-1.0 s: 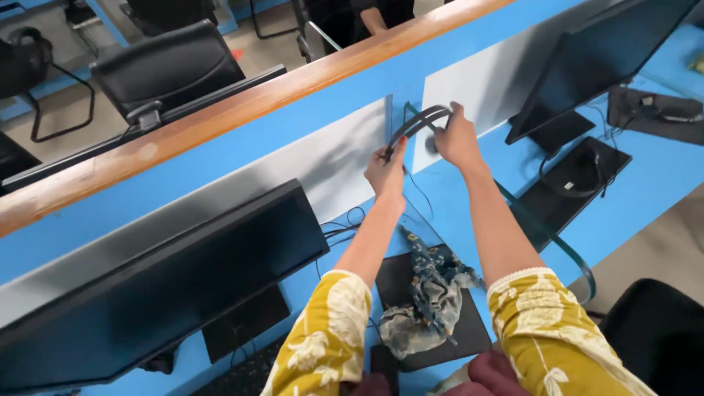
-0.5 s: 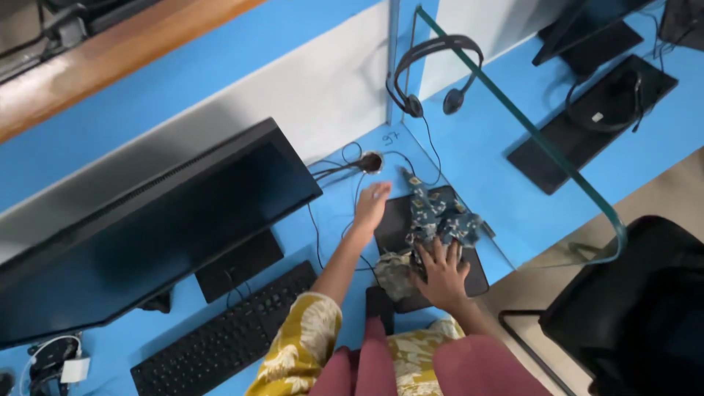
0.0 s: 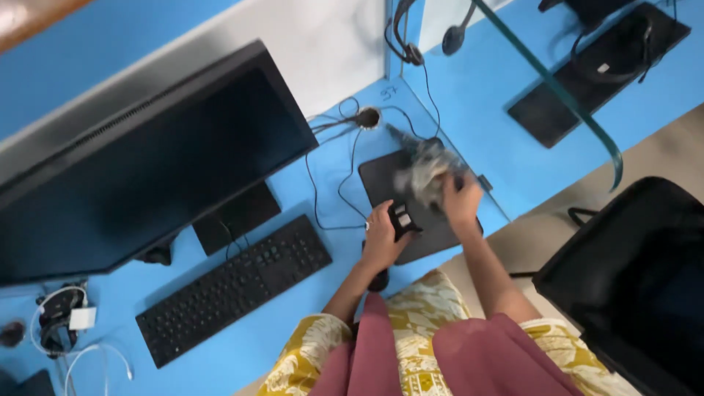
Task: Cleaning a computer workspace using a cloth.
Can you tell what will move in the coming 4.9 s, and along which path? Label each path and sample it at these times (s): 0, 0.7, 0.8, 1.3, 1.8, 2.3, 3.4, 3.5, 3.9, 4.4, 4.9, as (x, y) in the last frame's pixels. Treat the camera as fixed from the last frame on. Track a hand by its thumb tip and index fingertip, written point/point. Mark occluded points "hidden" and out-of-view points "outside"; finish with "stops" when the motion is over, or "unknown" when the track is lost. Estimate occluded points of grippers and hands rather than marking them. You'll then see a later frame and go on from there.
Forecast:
blue-grey patterned cloth: (427, 171) (442, 221) (443, 231) (402, 231) (321, 227) (304, 237) (297, 243) (292, 253) (301, 254) (301, 259) (311, 232)
small black webcam with clip: (401, 219) (398, 226) (394, 228) (352, 237) (287, 254) (240, 279) (289, 252) (278, 256) (273, 250) (281, 243) (294, 235)
left hand: (414, 234)/(390, 200) (399, 234)/(394, 230) (395, 238)/(391, 228) (352, 257)/(349, 236) (293, 256)/(283, 249) (208, 282)/(226, 280) (298, 257)/(291, 245) (282, 258)/(276, 247) (278, 251)/(277, 241) (282, 251)/(275, 244) (300, 233)/(295, 230)
right hand: (447, 173)/(454, 175) (452, 225)/(458, 208) (453, 223)/(453, 216) (418, 208)/(415, 199) (319, 239)/(328, 216) (293, 248)/(296, 226) (290, 247)/(292, 228) (290, 258)/(294, 237) (296, 259)/(301, 237) (302, 264)/(303, 237) (301, 235)/(306, 218)

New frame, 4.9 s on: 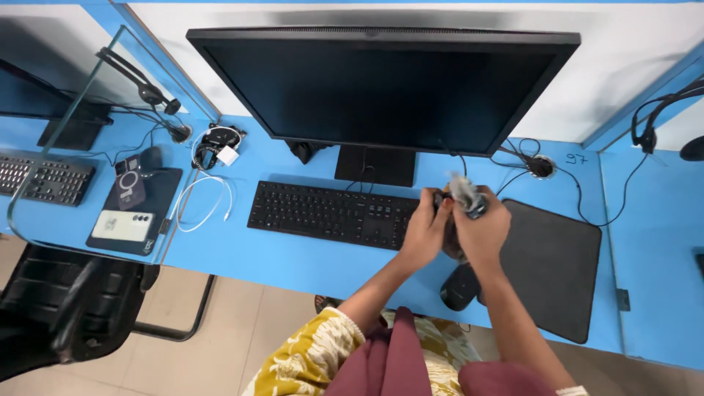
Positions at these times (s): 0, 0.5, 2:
blue-grey patterned cloth: (464, 204) (446, 217) (466, 206)
small black webcam with clip: (439, 199) (423, 191) (437, 197)
left hand: (447, 201)/(441, 197) (429, 190)/(428, 189) (445, 199)/(441, 196)
right hand: (451, 201)/(462, 193) (442, 216)/(455, 203) (448, 202)/(461, 192)

